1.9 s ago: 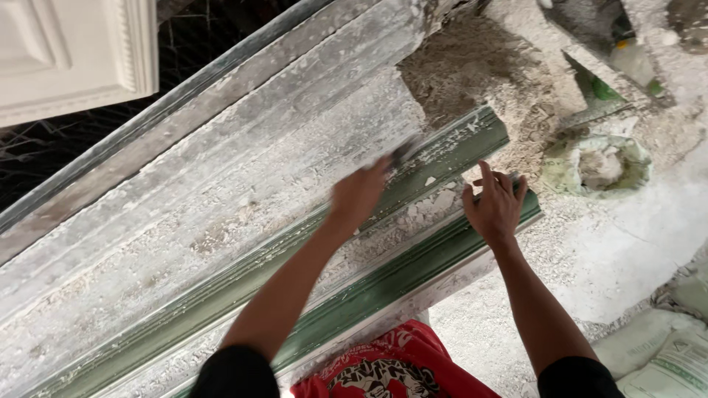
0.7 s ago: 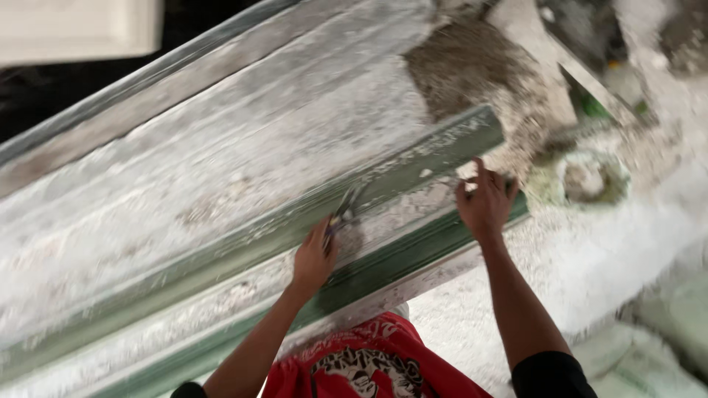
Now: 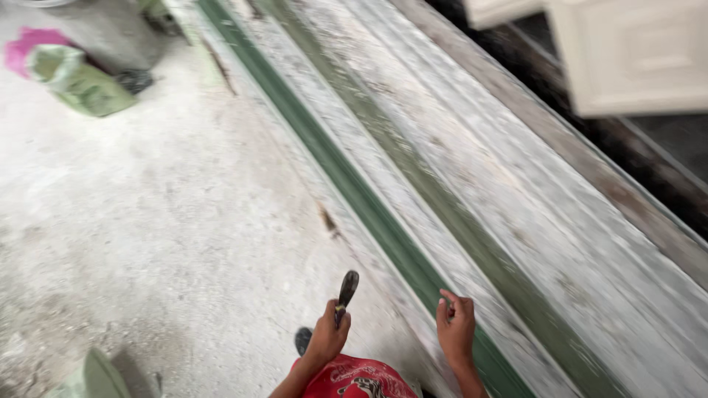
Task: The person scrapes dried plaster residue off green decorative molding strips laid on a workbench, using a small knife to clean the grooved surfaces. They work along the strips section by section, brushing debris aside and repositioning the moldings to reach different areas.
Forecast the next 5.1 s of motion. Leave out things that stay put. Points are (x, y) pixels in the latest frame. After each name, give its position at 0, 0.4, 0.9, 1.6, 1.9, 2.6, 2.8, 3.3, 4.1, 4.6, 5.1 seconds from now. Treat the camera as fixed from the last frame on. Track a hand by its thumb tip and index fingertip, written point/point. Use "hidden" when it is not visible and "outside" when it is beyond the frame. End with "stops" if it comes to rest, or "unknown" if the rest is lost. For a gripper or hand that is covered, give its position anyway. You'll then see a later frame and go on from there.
small metal scraper with purple handle: (344, 297) (240, 252) (252, 160) (250, 67) (256, 69) (261, 73) (255, 65) (241, 45) (263, 60) (220, 31) (224, 16)
left hand: (348, 316)/(342, 306) (247, 261)/(249, 268) (253, 164)/(259, 177) (243, 67)/(249, 56) (253, 75)/(254, 74) (258, 77)/(258, 79) (255, 75)/(254, 76) (243, 65)/(240, 61) (212, 45)/(217, 41) (213, 35)/(223, 48) (214, 8)/(221, 13)
right hand: (443, 303)/(444, 295) (324, 261)/(321, 257) (252, 186)/(260, 162) (249, 71)/(257, 62) (251, 69)/(259, 66) (255, 69)/(265, 79) (247, 59)/(257, 65) (233, 42)/(243, 45) (258, 54)/(266, 71) (209, 36)/(226, 42) (274, 154)/(279, 161)

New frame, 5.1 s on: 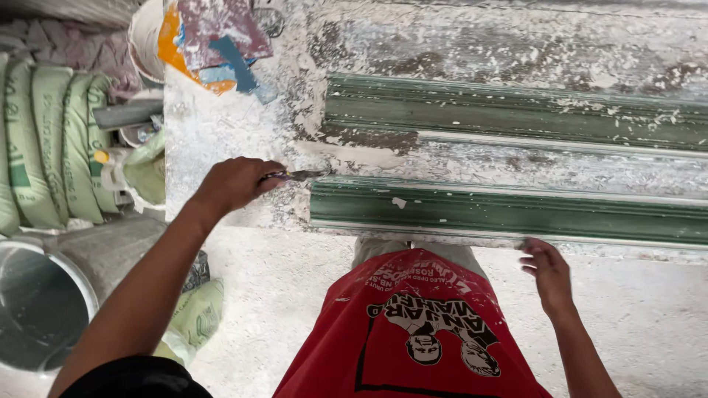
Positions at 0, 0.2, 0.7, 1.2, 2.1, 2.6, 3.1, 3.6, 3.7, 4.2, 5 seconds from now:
small metal scraper with purple handle: (294, 175) (310, 169) (304, 169) (331, 176) (358, 180) (418, 182) (459, 184) (409, 197) (468, 200) (486, 204) (519, 203)
left hand: (280, 183)/(280, 174) (312, 177)/(316, 170) (305, 175)/(306, 166) (318, 181)/(321, 170) (332, 187)/(344, 174) (394, 186)/(408, 178) (439, 181)/(446, 176) (381, 204)/(416, 198) (427, 202)/(456, 195) (453, 214)/(476, 205) (487, 207)/(514, 202)
right hand: (533, 246)/(526, 238) (562, 244)/(583, 241) (599, 231)/(622, 236) (609, 244)/(629, 244) (603, 247)/(628, 246) (610, 246)/(632, 245) (608, 244)/(630, 246) (601, 245)/(619, 246) (603, 244)/(622, 246) stops

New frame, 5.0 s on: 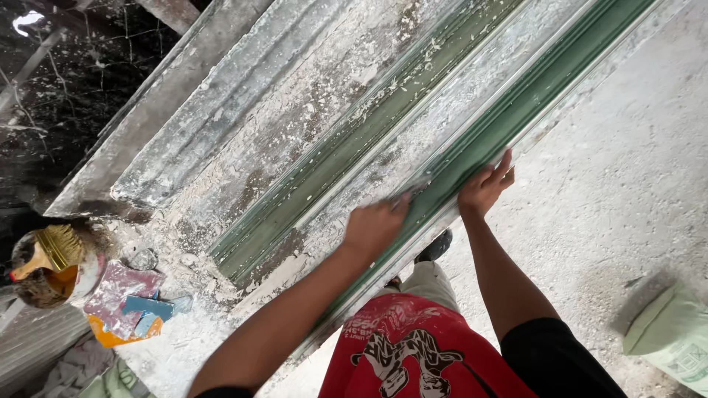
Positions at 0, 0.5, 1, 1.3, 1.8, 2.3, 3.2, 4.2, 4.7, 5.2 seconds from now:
small metal scraper with purple handle: (407, 192) (444, 159) (436, 164) (441, 149) (429, 158) (452, 146) (459, 144) (447, 235) (415, 272) (406, 257)
left hand: (391, 217)/(404, 195) (435, 176)/(444, 157) (422, 183)/(438, 167) (425, 176)/(440, 152) (412, 192)/(427, 165) (430, 180)/(441, 151) (459, 171)/(451, 148) (470, 235)/(450, 241) (436, 273)/(416, 275) (427, 266)/(406, 266)
right hand: (497, 158)/(517, 139) (497, 156)/(520, 139) (492, 156)/(513, 140) (511, 154)/(542, 132) (610, 25)/(625, 11) (623, 30)/(631, 8) (489, 16)/(490, 4) (437, 99)/(440, 94) unknown

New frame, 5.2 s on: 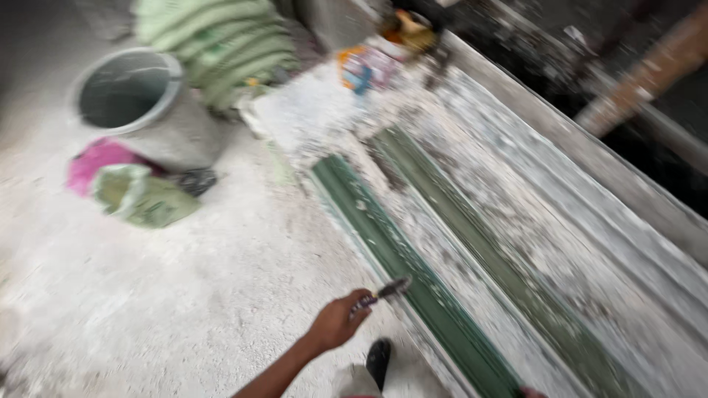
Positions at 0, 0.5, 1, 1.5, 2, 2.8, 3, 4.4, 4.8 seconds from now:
small metal scraper with purple handle: (378, 294) (464, 317) (475, 341) (471, 368) outside (503, 380) outside outside outside
left hand: (369, 311)/(369, 294) (451, 317)/(456, 308) (468, 341)/(477, 336) (433, 339)/(475, 363) (478, 395)/outside (494, 374)/(492, 365) outside outside outside
right hand: (524, 386)/(525, 393) outside outside outside outside outside outside outside outside

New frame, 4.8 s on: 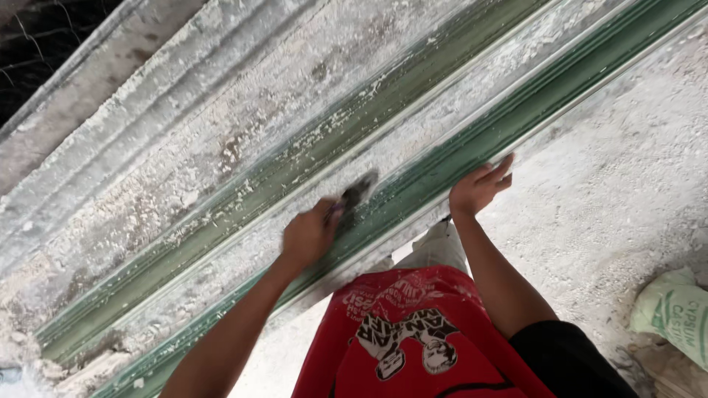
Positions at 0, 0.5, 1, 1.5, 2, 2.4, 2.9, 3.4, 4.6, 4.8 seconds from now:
small metal scraper with purple handle: (346, 200) (380, 175) (416, 150) (414, 168) (402, 176) (434, 154) (506, 93) (446, 134) (484, 117) (581, 49)
left hand: (345, 208)/(344, 198) (380, 195)/(380, 174) (398, 172)/(404, 151) (399, 195)/(405, 171) (392, 198)/(410, 166) (405, 181)/(423, 155) (483, 124)/(495, 102) (442, 151)/(436, 147) (472, 134)/(484, 110) (551, 79)/(555, 61)
right hand: (495, 158)/(520, 147) (552, 129)/(587, 113) (636, 38)/(654, 20) (646, 46)/(661, 27) (648, 45)/(664, 27) (653, 43)/(666, 29) (653, 41)/(669, 26) (653, 43)/(668, 27) (638, 52)/(655, 34) (634, 54)/(652, 35)

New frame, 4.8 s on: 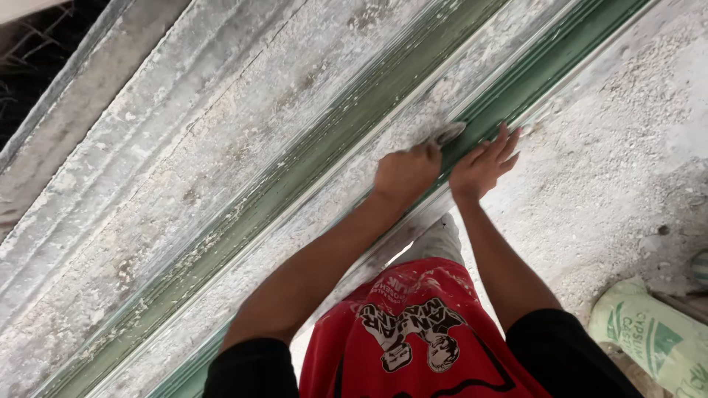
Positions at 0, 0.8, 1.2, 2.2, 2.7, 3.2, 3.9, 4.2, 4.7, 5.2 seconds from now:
small metal scraper with purple handle: (438, 140) (426, 127) (358, 189) (412, 138) (432, 145) (395, 180) (449, 131) (562, 24) (472, 112) (557, 21)
left hand: (416, 169)/(419, 151) (418, 144)/(411, 139) (355, 201)/(351, 197) (410, 149)/(401, 148) (413, 179)/(418, 156) (395, 194)/(402, 170) (436, 157)/(448, 127) (540, 61)/(543, 33) (454, 146)/(464, 117) (532, 58)/(537, 34)
right hand: (490, 138)/(507, 117) (600, 5)/outside (597, 14)/outside (595, 19)/outside (589, 26)/(592, 6) (590, 29)/(591, 10) (585, 34)/(590, 13) (584, 24)/(598, 5) (597, 33)/(603, 11) (587, 42)/(596, 18)

